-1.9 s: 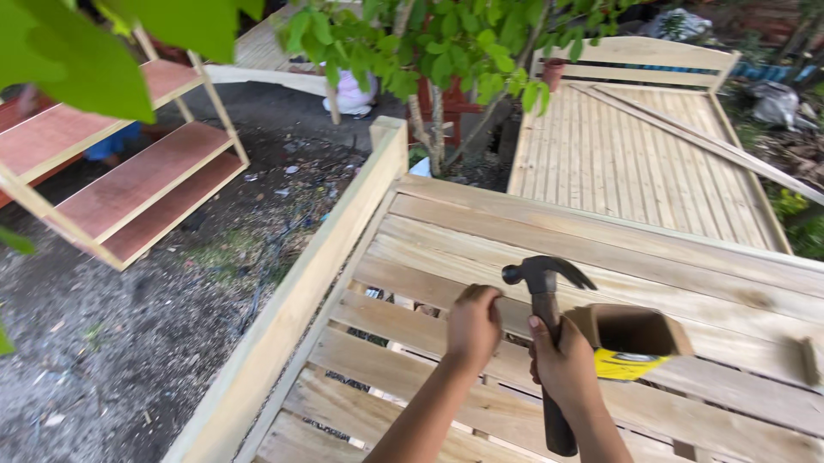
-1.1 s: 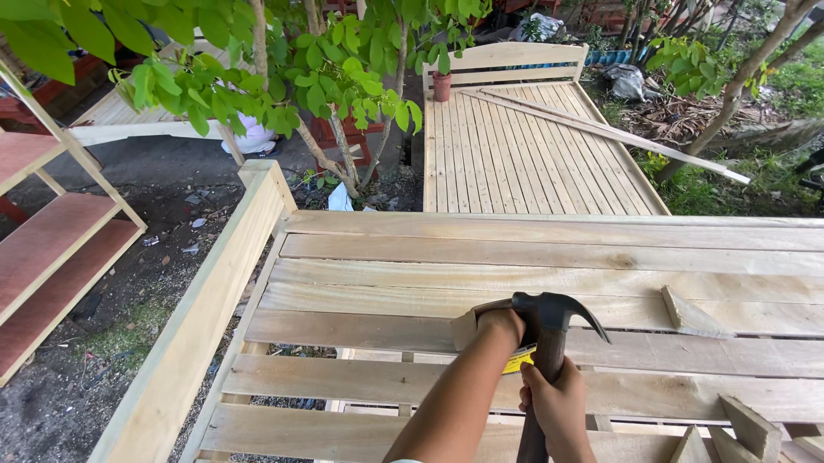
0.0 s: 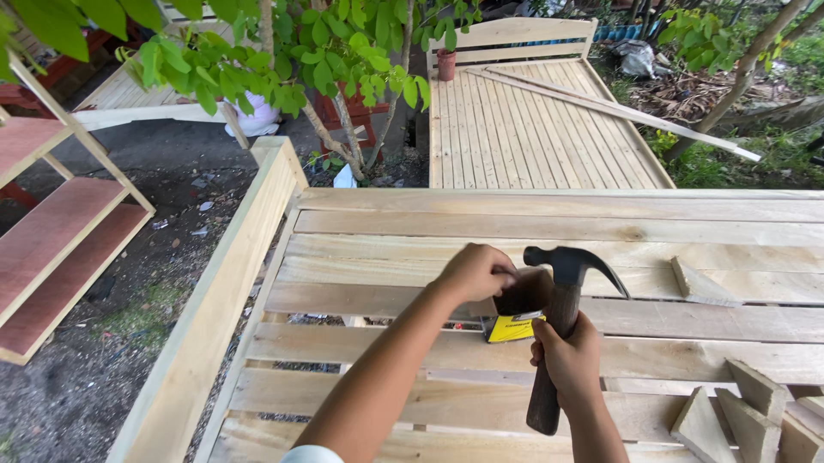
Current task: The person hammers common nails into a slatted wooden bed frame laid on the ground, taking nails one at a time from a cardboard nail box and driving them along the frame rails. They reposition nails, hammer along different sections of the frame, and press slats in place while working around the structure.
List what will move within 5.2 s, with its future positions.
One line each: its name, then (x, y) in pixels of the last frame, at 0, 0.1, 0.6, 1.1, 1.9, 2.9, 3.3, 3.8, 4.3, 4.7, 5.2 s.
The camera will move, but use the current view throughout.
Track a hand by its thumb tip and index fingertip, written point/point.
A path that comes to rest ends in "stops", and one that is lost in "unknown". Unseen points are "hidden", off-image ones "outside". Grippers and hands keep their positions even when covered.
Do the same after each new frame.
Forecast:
claw hammer with wooden handle: (560, 318) (539, 317) (421, 344) (416, 356) (494, 338) (268, 395) (326, 361) (364, 338) (357, 278) (369, 276) (369, 276)
long wooden bed slat: (541, 313) (541, 313) (541, 313) (541, 313) (541, 313) (541, 313) (541, 313) (541, 313) (541, 313) (395, 302) (383, 306)
small steel nail: hidden (482, 276) (345, 305) (343, 309) (437, 278) (138, 417) (209, 379) (270, 329) hidden hidden hidden
left hand: (510, 282)/(515, 279) (480, 281)/(486, 264) (344, 303)/(344, 301) (337, 308)/(339, 300) (437, 271)/(437, 270) (131, 414)/(129, 407) (207, 371)/(201, 365) (269, 326)/(265, 324) (260, 304)/(258, 303) (262, 319)/(260, 312) (267, 328)/(260, 313)
right hand: (536, 320)/(543, 318) (515, 322)/(523, 321) (395, 350)/(410, 358) (392, 362)/(406, 372) (469, 339)/(483, 351) (239, 414)/(264, 420) (300, 375)/(320, 382) (342, 346)/(356, 353) (349, 290)/(360, 271) (291, 317)/(303, 279) (286, 317)/(303, 281)

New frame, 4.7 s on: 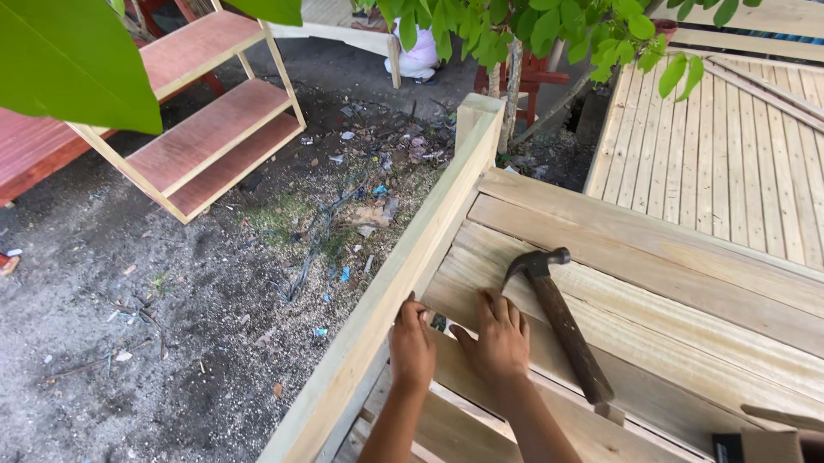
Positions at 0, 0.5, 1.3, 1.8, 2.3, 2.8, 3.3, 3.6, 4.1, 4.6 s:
claw hammer with wooden handle: (559, 315) (559, 315) (559, 315) (559, 315) (559, 315) (559, 315) (555, 307) (538, 304) (467, 321) (483, 322)
small steel nail: hidden hidden (428, 311) (433, 303) (431, 294) stops
left hand: (421, 315)/(421, 307) (421, 325)/(419, 307) (425, 307)/(423, 305) (431, 302)/(428, 301) stops
right hand: (454, 328)/(480, 288) (449, 326)/(479, 291) (435, 312)/(435, 307) (440, 306)/(439, 298) (451, 301)/(455, 293) (452, 302)/(454, 292) (531, 324)/(571, 321) (533, 318)/(552, 323) (460, 334)/(473, 351) (475, 333)/(490, 343)

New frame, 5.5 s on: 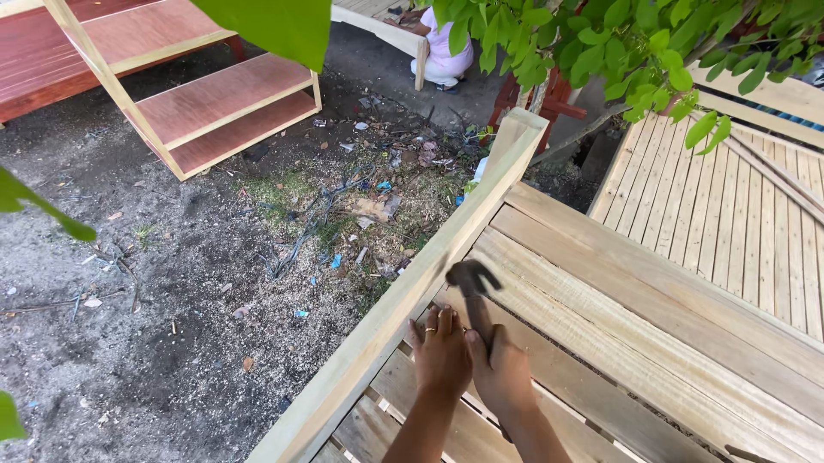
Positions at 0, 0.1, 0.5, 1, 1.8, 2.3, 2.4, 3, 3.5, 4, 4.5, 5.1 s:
claw hammer with wooden handle: (480, 319) (483, 320) (490, 326) (529, 367) outside outside outside outside outside outside outside outside
small steel nail: hidden hidden hidden hidden hidden hidden hidden (629, 394) (631, 406) (632, 406) (625, 411) (629, 413)
left hand: (468, 336)/(453, 315) (463, 339)/(450, 314) (461, 338)/(451, 312) (455, 342)/(454, 316) outside outside outside (630, 395)/(623, 391) (634, 407)/(629, 401) (631, 405)/(628, 403) (624, 415)/(623, 410) (623, 412)/(628, 414)
right hand: (472, 332)/(485, 343) (474, 331)/(486, 342) (481, 337)/(492, 354) (522, 377)/(522, 400) outside outside outside outside outside outside outside outside

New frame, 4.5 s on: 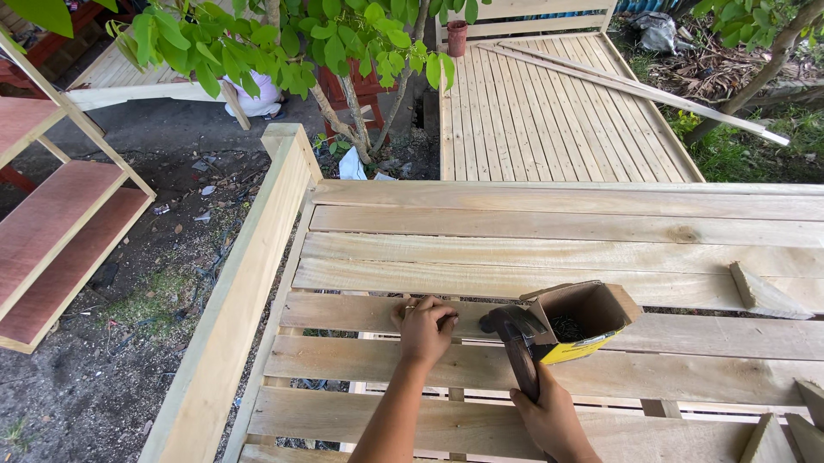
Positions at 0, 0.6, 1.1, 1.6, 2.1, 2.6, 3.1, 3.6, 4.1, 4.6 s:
claw hammer with wooden handle: (521, 363) (492, 347) (500, 345) (501, 337) (519, 345) (511, 316) (514, 324) (512, 316) (523, 339) (516, 320)
left hand: (455, 319)/(453, 316) (451, 318)/(454, 317) (440, 332)/(442, 323) (440, 330)/(441, 321) (444, 316)/(446, 310) (576, 323)/(579, 322) (595, 326)/(594, 322) (589, 318)/(586, 311) (451, 287)/(447, 289) (447, 272)/(443, 270)
right hand: (514, 389)/(526, 371) (484, 364)/(501, 368) (493, 365)/(510, 368) (490, 364)/(507, 361) (508, 361)/(529, 348) (499, 361)/(513, 345) (499, 367)/(510, 351) (496, 367)/(508, 352) (514, 360)/(530, 361) (505, 335)/(524, 336)

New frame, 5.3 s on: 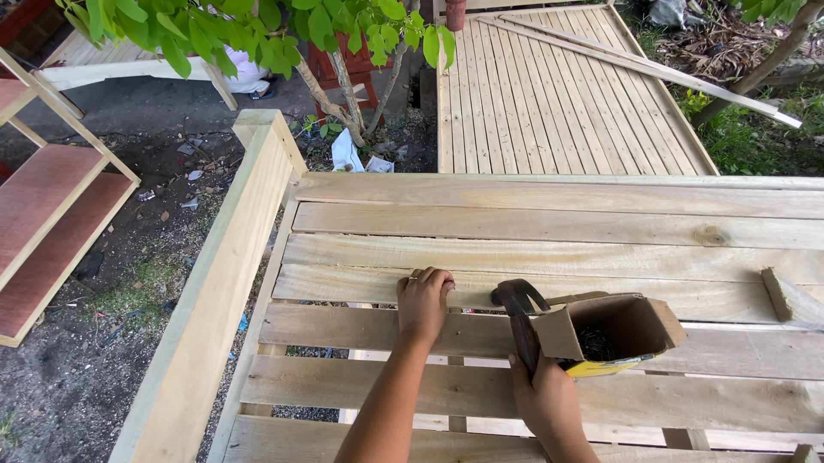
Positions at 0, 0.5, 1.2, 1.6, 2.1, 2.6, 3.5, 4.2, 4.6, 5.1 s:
claw hammer with wooden handle: (525, 337) (526, 337) (501, 323) (500, 325) (507, 318) (491, 315) (512, 329) (509, 326) (505, 325) (502, 324)
left hand: (451, 282)/(449, 284) (453, 284)/(450, 283) (457, 289)/(453, 287) (454, 293)/(451, 280) (434, 302)/(428, 275) (432, 304)/(428, 279) (430, 300)/(429, 275) (626, 346)/(633, 324) (607, 339)/(609, 335) (607, 328)/(613, 328)
right hand: (513, 359)/(530, 363) (514, 358)/(531, 359) (491, 341)/(503, 337) (492, 345)/(509, 343) (494, 335)/(510, 334) (481, 334)/(499, 335) (499, 343)/(516, 346) (491, 354)/(508, 343) (485, 355)/(504, 343) (478, 350)/(498, 338)

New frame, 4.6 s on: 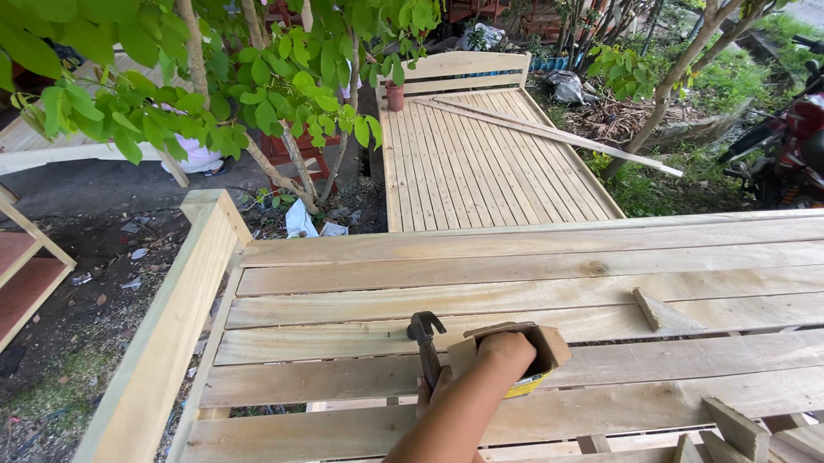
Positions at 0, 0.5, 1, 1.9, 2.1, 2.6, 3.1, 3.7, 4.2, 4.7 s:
claw hammer with wooden handle: (430, 360) (428, 360) (440, 363) (445, 359) (442, 358) (401, 322) (355, 318) (302, 322) stops
small steel nail: hidden hidden (377, 348) (251, 359) (252, 357) hidden hidden (233, 349) (225, 339) (227, 339)
left hand: (515, 362)/(519, 359) (510, 351)/(516, 351) (374, 360)/(376, 346) (247, 360)/(233, 345) (250, 360)/(234, 345) (247, 363)/(235, 345) (250, 360)/(239, 349) (232, 348)/(231, 344) (222, 338)/(220, 337) (224, 339)/(221, 338)
right hand: (413, 389)/(431, 377) (408, 386)/(426, 374) (427, 375)/(448, 372) (431, 373)/(449, 373) (431, 376)/(448, 371) (393, 341)/(411, 323) (347, 334)/(357, 338) (292, 338)/(306, 334) stops

